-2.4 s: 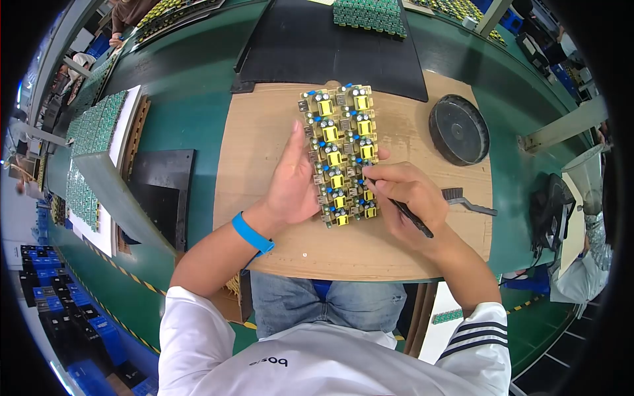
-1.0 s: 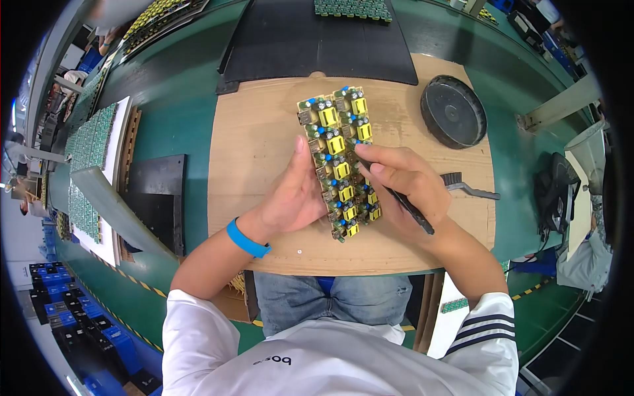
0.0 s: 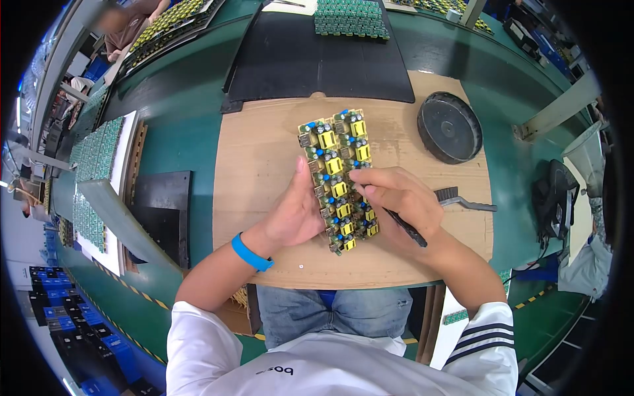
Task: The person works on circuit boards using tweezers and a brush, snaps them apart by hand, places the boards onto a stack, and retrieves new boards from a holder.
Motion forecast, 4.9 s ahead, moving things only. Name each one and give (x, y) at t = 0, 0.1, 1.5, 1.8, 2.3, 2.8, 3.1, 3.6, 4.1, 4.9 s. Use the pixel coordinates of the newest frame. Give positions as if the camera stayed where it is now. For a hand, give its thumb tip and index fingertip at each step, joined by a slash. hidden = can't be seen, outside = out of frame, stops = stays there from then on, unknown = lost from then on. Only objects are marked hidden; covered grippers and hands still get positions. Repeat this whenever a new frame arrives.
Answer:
black metal tweezers: (398, 219) (398, 219) (401, 216) (400, 217) (404, 216) (404, 188) (407, 189) (406, 200) (407, 197) (410, 196)
right hand: (365, 197)/(370, 189) (366, 195)/(373, 190) (366, 191)/(379, 192) (365, 193)/(374, 189) (371, 189)/(380, 191) (374, 188)/(389, 176) (375, 188)/(391, 178) (376, 188)/(388, 183) (373, 189)/(388, 181) (379, 186)/(391, 181)

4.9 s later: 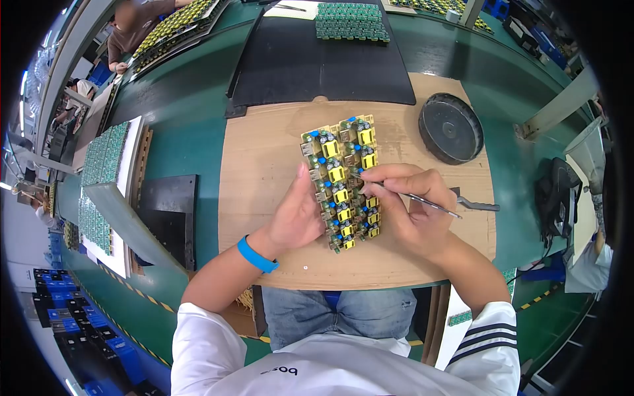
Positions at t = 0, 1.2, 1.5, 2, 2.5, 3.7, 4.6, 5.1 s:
black metal tweezers: (411, 196) (418, 157) (409, 166) outside outside outside outside (420, 106)
circuit board strip with yellow transformers: (332, 190) (312, 175) (310, 175) (309, 181) (306, 179) (314, 181) (314, 186) (311, 180)
circuit board strip with yellow transformers: (364, 176) (344, 167) (343, 167) (347, 177) (342, 173) (348, 177) (348, 183) (344, 175)
left hand: (297, 159)/(356, 158) (277, 136)/(347, 135) (277, 137)/(348, 136) (283, 143)/(359, 148) (271, 138)/(349, 140) (278, 140)/(354, 142) (282, 145)/(359, 149) (277, 139)/(352, 142)
right hand: (380, 187)/(391, 182) (392, 156)/(401, 145) (391, 159)/(391, 145) unknown

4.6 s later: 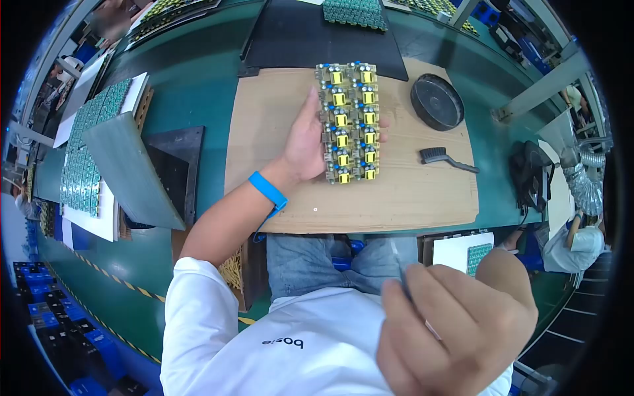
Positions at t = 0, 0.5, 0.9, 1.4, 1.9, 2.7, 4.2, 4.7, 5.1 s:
black metal tweezers: (406, 284) (422, 70) (417, 95) (415, 99) (413, 100) (415, 101) (411, 110) (404, 109) (413, 103)
circuit board strip with yellow transformers: (336, 124) (332, 120) (334, 121) (337, 123) (340, 124) (326, 113) (318, 116) (325, 115) (326, 116)
circuit board strip with yellow transformers: (365, 123) (361, 117) (363, 118) (366, 120) (368, 122) (357, 108) (343, 111) (354, 111) (356, 112)
right hand: (386, 329)/(393, 303) (422, 69)/(410, 58) (407, 93)/(408, 82) (405, 97)/(420, 98) (402, 100)/(418, 99) (406, 103)/(421, 99) (390, 114)/(391, 112) (388, 113)/(390, 104) (392, 105)/(396, 97)

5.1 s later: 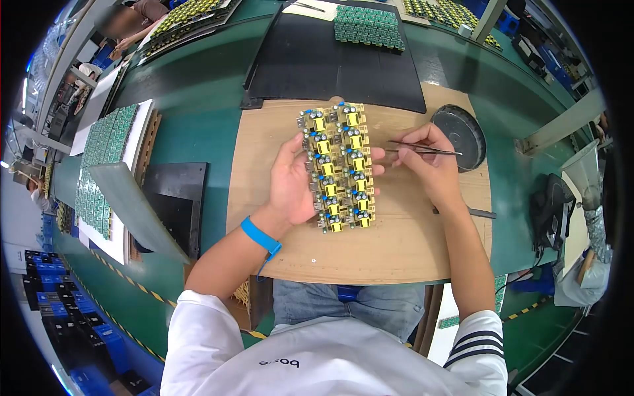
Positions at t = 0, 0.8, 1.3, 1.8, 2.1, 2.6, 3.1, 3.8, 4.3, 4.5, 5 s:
black metal tweezers: (426, 149) (425, 149) (427, 161) (389, 208) (386, 207) (388, 202) stops
circuit board strip with yellow transformers: (324, 170) (326, 173) (332, 176) (340, 186) stops
circuit board strip with yellow transformers: (358, 165) (357, 168) (363, 173) (373, 176) stops
left hand: (303, 128)/(362, 129) (306, 131)/(364, 132) (312, 135)/(369, 139) (310, 149)/(364, 147) unknown
right hand: (402, 151)/(407, 141) (400, 151)/(407, 140) (400, 161)/(413, 150) (360, 194)/(386, 191) (360, 193)/(381, 191) (363, 190)/(379, 187) (363, 191)/(377, 185) (366, 190)/(382, 188) (368, 202)/(373, 188) stops

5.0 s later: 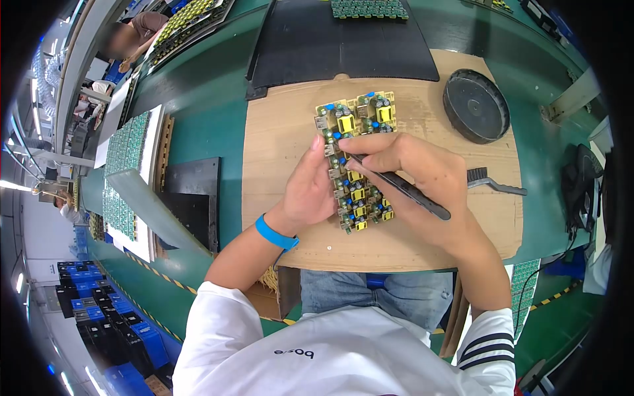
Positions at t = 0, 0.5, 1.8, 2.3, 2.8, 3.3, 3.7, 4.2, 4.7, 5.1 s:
black metal tweezers: (397, 182) (406, 180) (390, 203) (389, 201) (387, 200) (426, 186) (457, 133) (408, 136) (396, 134) (405, 133)
circuit board strip with yellow transformers: (344, 169) (344, 166) (344, 167) (343, 167) (343, 167) (338, 159) (324, 154) (323, 140) (320, 145) (324, 148)
circuit board strip with yellow transformers: (377, 154) (375, 155) (374, 151) (373, 151) (373, 150) (373, 153) (363, 145) (365, 124) (363, 131) (370, 133)
left hand: (311, 132)/(365, 123) (307, 127)/(363, 118) (314, 121)/(381, 120) (312, 122)/(381, 121) (314, 122)/(381, 123) (304, 117)/(362, 113) (322, 123)/(366, 120) (329, 128)/(342, 108) (322, 128)/(337, 107) (329, 137)/(342, 112)
right hand: (370, 177)/(373, 164) (368, 169)/(385, 165) (361, 186)/(375, 188) (360, 184)/(372, 184) (363, 191)/(370, 182) (380, 178)/(396, 176) (442, 105)/(427, 113) (377, 129)/(375, 122) (364, 153)/(378, 159) (373, 153)/(385, 148)

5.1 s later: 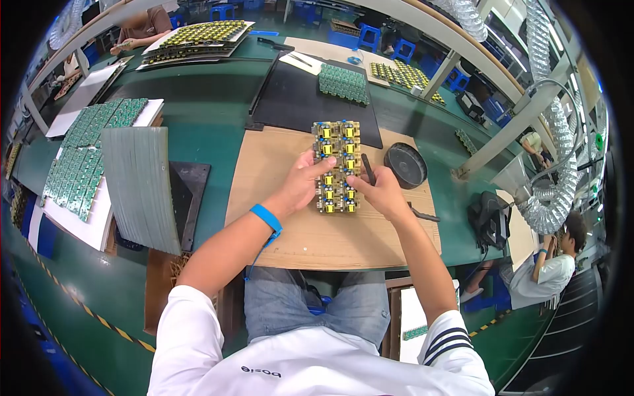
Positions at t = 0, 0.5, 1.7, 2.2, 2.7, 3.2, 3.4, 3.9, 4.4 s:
black metal tweezers: (369, 169) (366, 172) (390, 154) (381, 136) (371, 119) (362, 103) (355, 132) hidden hidden
circuit board strip with yellow transformers: (325, 167) (324, 168) (324, 169) (318, 167) (325, 171) (314, 161) (315, 161) (335, 102) (333, 108)
circuit board strip with yellow transformers: (349, 166) (347, 167) (366, 153) (338, 106) (335, 98) stops
left hand: (334, 159)/(340, 149) (337, 159)/(338, 147) (334, 157)/(338, 153) (328, 156)/(328, 152) (335, 162)/(336, 157) (293, 134)/(322, 138) (292, 137)/(320, 139) (293, 135)/(314, 138) (310, 142)/(318, 150)
right hand: (348, 179)/(353, 179) (346, 178)/(357, 184) (369, 165)/(370, 168) (353, 114)/(356, 112) (347, 107)/(350, 104) (339, 111)/(341, 116) (333, 147)/(334, 149) (346, 125)/(349, 113) (348, 115)/(349, 112)

